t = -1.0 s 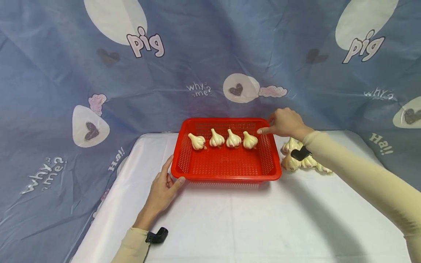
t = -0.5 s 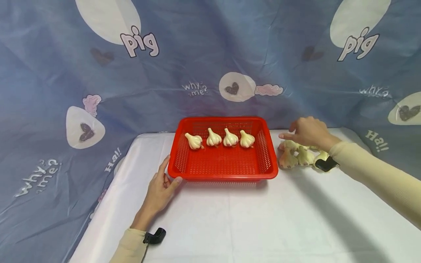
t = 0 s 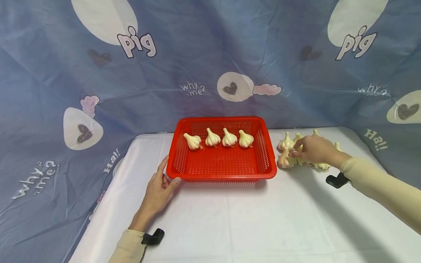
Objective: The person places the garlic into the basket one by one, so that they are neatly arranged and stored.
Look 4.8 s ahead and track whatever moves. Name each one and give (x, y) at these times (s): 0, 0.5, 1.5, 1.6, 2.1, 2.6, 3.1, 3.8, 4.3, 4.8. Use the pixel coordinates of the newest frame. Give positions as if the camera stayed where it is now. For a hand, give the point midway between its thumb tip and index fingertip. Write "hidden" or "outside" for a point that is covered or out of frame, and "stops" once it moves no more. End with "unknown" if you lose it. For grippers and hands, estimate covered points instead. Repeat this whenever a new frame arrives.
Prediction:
white garlic bulb: (285, 160) (286, 160) (285, 163) (285, 163) (284, 164) (283, 164) (283, 166) (283, 166) (284, 158) (286, 151)
right hand: (287, 154) (284, 161) (284, 164) (284, 164) (284, 166) (279, 164) (280, 164) (279, 167) (282, 161) (286, 155)

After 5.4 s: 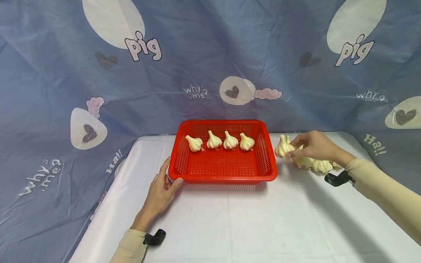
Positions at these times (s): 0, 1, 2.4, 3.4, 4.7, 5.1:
white garlic bulb: (284, 148) (273, 138) (244, 139) (225, 140) (209, 146) (204, 153)
right hand: (284, 153) (274, 141) (244, 141) (225, 142) (208, 148) (202, 154)

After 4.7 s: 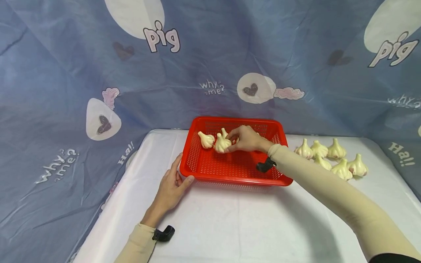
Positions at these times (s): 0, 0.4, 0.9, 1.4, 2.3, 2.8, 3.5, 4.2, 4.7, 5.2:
white garlic bulb: (222, 145) (217, 151) (212, 152) stops
right hand: (221, 146) (215, 152) (210, 153) (210, 154) (207, 155) (207, 155) (208, 155) (220, 146) (249, 138) (298, 142)

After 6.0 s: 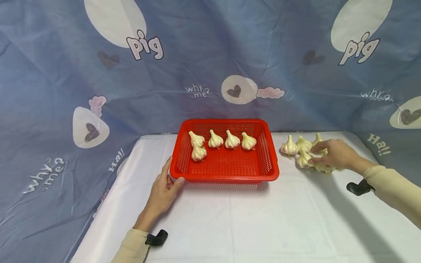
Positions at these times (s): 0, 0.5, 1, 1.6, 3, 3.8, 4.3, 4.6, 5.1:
white garlic bulb: (305, 160) (305, 160) (303, 160) (302, 160) (301, 152) (294, 142) (286, 136) (281, 132) (265, 132)
right hand: (306, 156) (303, 160) (301, 161) (299, 161) (300, 153) (293, 144) (285, 139) (280, 134) (264, 133)

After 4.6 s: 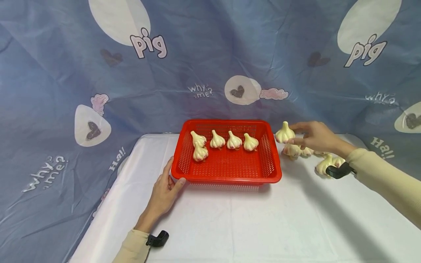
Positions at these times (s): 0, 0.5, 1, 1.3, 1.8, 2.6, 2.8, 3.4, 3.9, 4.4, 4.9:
white garlic bulb: (285, 134) (269, 134) (258, 135) (254, 136) (246, 141) (237, 143) (233, 144) (227, 146) (224, 147) (219, 150) (218, 151)
right hand: (283, 136) (267, 135) (258, 136) (254, 137) (245, 140) (235, 144) (231, 146) (225, 148) (221, 149) (218, 151) (216, 153)

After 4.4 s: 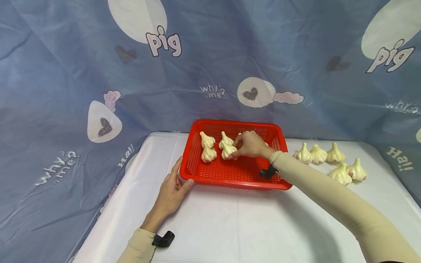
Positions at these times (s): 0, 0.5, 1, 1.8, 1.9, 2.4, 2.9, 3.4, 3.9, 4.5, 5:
right hand: (227, 153) (225, 154) (225, 156) (224, 155) (224, 155) (234, 149) (281, 140) (328, 153) (337, 166) (338, 177) (337, 179)

